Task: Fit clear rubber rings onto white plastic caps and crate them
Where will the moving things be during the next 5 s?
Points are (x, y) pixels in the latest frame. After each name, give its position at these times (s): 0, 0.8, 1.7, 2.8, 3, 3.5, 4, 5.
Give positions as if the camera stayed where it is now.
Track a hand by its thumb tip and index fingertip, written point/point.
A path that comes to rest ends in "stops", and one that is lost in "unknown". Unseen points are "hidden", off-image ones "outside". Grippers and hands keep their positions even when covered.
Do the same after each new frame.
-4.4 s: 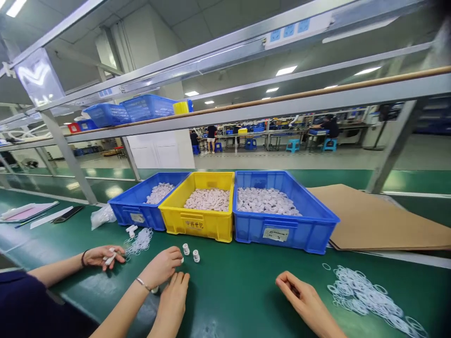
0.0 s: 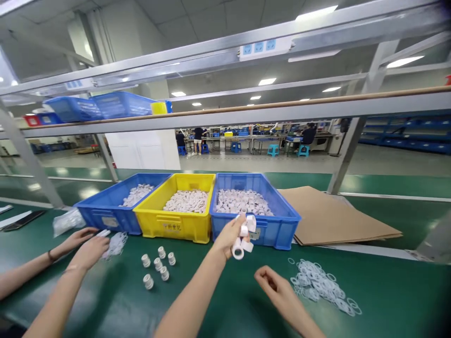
white plastic cap: (164, 273) (164, 273) (164, 273) (164, 273) (164, 273) (163, 272) (214, 267) (214, 268)
handful of white plastic collars: (243, 238) (197, 292) (156, 311) (153, 320) (153, 322) (156, 320) (156, 323) (151, 332)
white plastic cap: (171, 258) (171, 258) (169, 259) (207, 277) stops
left hand: (244, 211)/(245, 224) (190, 269)/(199, 283) (146, 297)/(156, 317) (145, 300)/(159, 309) (145, 300)/(162, 299) (146, 301)/(164, 298) (148, 300)/(164, 299) (147, 302)/(163, 305)
right hand: (257, 276)/(259, 285) (202, 290)/(208, 291) (167, 259)/(168, 261) (164, 287)/(164, 288) (168, 279)/(164, 278) (160, 274)/(160, 276) (210, 259)/(212, 266) (148, 279)/(147, 270)

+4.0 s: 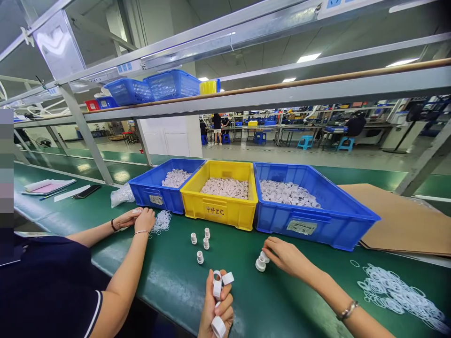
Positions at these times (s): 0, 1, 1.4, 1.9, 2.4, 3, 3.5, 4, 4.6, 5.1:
handful of white plastic collars: (220, 296) (219, 303) (220, 304) (223, 304) (227, 308) (226, 309) (225, 300) (228, 300) (227, 299) (224, 297)
white plastic cap: (200, 257) (200, 257) (204, 260) (254, 255) stops
white plastic cap: (206, 243) (206, 243) (206, 243) (206, 243) (206, 243) (206, 243) (218, 257) (273, 284) (271, 273) (271, 273)
left hand: (210, 274)/(223, 276) (211, 276)/(225, 281) (213, 276)/(227, 281) (216, 275)/(231, 281) (223, 278)/(231, 307) (220, 278)/(237, 285) (219, 278)/(234, 285) (224, 278)/(237, 287) (225, 278)/(235, 285) (224, 277)/(233, 284)
right hand: (264, 247)/(266, 254) (208, 255)/(206, 247) (205, 258)/(208, 258) (254, 247)/(257, 253) (231, 275)/(231, 280) (219, 247)/(220, 250) (218, 254)/(220, 254) (278, 282)/(278, 286) (245, 313)/(242, 303) unknown

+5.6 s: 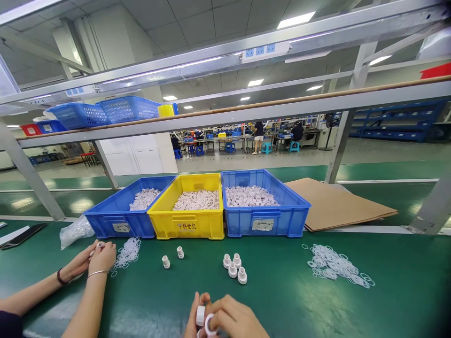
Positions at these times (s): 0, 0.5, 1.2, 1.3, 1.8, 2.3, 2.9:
white plastic cap: (180, 252) (180, 252) (215, 267) (221, 270) stops
white plastic cap: (166, 262) (166, 262) (166, 262) (166, 262) (166, 262) (165, 258) (239, 309)

